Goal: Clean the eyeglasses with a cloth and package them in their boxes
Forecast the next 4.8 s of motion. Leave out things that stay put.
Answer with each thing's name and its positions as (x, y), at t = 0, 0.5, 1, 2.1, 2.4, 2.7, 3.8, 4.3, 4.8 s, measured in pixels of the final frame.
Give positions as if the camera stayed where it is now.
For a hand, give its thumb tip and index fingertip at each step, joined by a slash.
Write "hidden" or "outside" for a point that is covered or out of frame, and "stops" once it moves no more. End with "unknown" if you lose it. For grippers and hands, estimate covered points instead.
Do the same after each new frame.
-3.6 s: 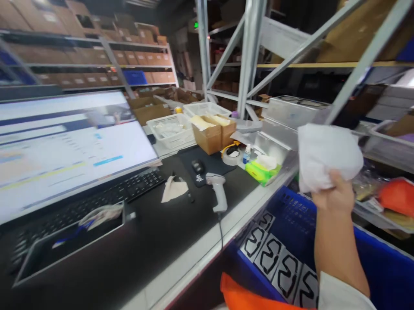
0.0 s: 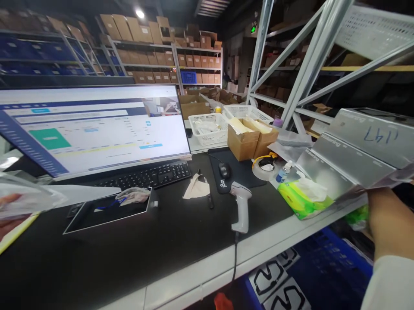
clear-framed eyeglasses: hidden hidden outside outside outside (21, 192) outside outside outside
thin white wrapping cloth: hidden hidden (61, 182) (58, 190) (67, 191) (92, 180) (39, 228) (33, 227) (37, 195)

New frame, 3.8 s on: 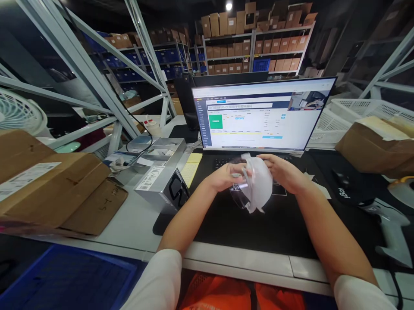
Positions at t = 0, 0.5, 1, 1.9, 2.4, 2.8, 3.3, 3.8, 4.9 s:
clear-framed eyeglasses: (246, 183) (243, 162) (248, 158) (257, 210) (258, 204) (258, 182) (256, 202) (257, 200) (246, 152)
thin white wrapping cloth: (260, 181) (263, 180) (270, 160) (255, 191) (258, 178) (264, 174) (258, 194) (257, 188) (260, 169)
left hand: (243, 181)/(251, 176) (243, 168)/(245, 162) (247, 163)/(249, 160) (249, 213)/(259, 203) (252, 205)/(259, 194) (255, 185)/(257, 176) (251, 199)/(255, 189) (250, 196)/(256, 184) (244, 160)/(243, 156)
right hand: (272, 158)/(259, 160) (273, 161)/(279, 168) (287, 153)/(287, 156) (252, 180)/(248, 176) (263, 161)/(266, 170) (271, 161)/(267, 164) (257, 186)/(266, 192) (259, 180)/(268, 185) (282, 157)/(287, 164)

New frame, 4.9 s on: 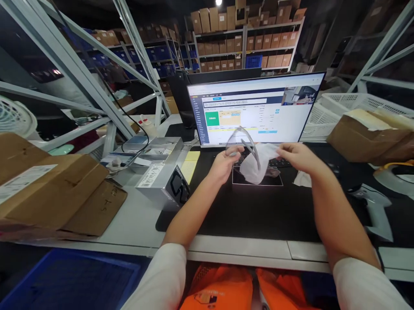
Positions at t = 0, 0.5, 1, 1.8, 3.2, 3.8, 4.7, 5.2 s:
clear-framed eyeglasses: (243, 146) (224, 134) (227, 131) (236, 145) (241, 149) (238, 144) (235, 144) (244, 151)
thin white wrapping cloth: (257, 163) hidden hidden (248, 182) (246, 186) (254, 185) (259, 181) (261, 182)
left hand: (242, 154)/(241, 150) (226, 141)/(226, 139) (227, 142)/(229, 141) (235, 153)/(235, 153) (238, 160)/(235, 160) (236, 151)/(234, 158) (234, 149)/(230, 151) (241, 155)/(238, 148)

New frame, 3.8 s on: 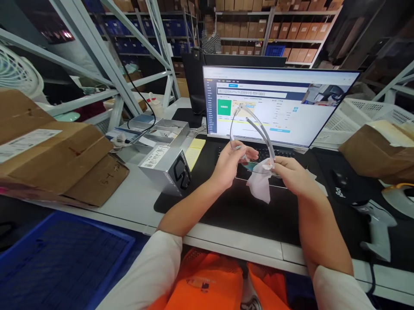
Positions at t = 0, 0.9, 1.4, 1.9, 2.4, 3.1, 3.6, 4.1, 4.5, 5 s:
clear-framed eyeglasses: (251, 136) (248, 136) (256, 145) (261, 149) (258, 147) (267, 171) (266, 161) (270, 162) (268, 158) (262, 156)
thin white wrapping cloth: (260, 182) (266, 179) (268, 180) (265, 181) (253, 156) (257, 187) (266, 179) (266, 183) (265, 174) (254, 168)
left hand: (249, 144)/(244, 151) (247, 142)/(241, 142) (254, 149)/(251, 141) (258, 155)/(253, 142) (257, 152)/(248, 141) (263, 182)/(268, 166) (264, 168)/(262, 151) (259, 171)/(268, 165) (253, 165)/(253, 168) (247, 159)/(243, 160)
right hand: (265, 164)/(263, 172) (268, 159)/(267, 170) (268, 158)/(267, 168) (268, 159)/(266, 170) (261, 166)/(255, 161) (272, 174)/(277, 181) (269, 158)/(269, 167) (270, 158)/(273, 169) (267, 152)/(271, 164) (266, 151)/(273, 165)

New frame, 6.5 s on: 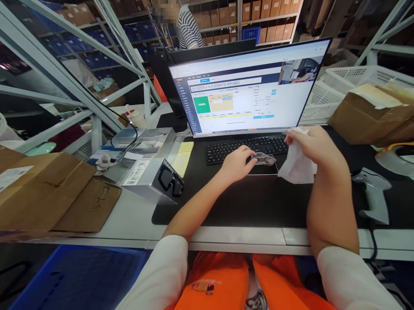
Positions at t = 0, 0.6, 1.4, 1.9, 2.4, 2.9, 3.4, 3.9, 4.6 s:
thin white wrapping cloth: (298, 162) (285, 164) (293, 146) (265, 152) (243, 152) (233, 152) (224, 157) (232, 148) (224, 144)
pinkish-grey pouch with blue cord: (263, 158) (258, 136) (242, 183) (234, 177) (217, 179) (219, 173) (222, 166) (224, 160) (229, 156)
left hand: (256, 159)/(256, 156) (252, 117)/(255, 120) (238, 175)/(232, 179) (235, 163)/(232, 170) (221, 147)/(222, 155) (218, 151)/(215, 150) (210, 148)/(212, 143) (213, 145)/(213, 148) (234, 160)/(226, 148)
right hand: (284, 133)/(284, 144) (275, 137)/(278, 151) (356, 112)/(332, 128) (309, 135)/(280, 143) (271, 129)/(252, 138) (245, 145)/(244, 149) (235, 151)/(228, 158) (244, 142)/(242, 156) (243, 149)/(243, 160)

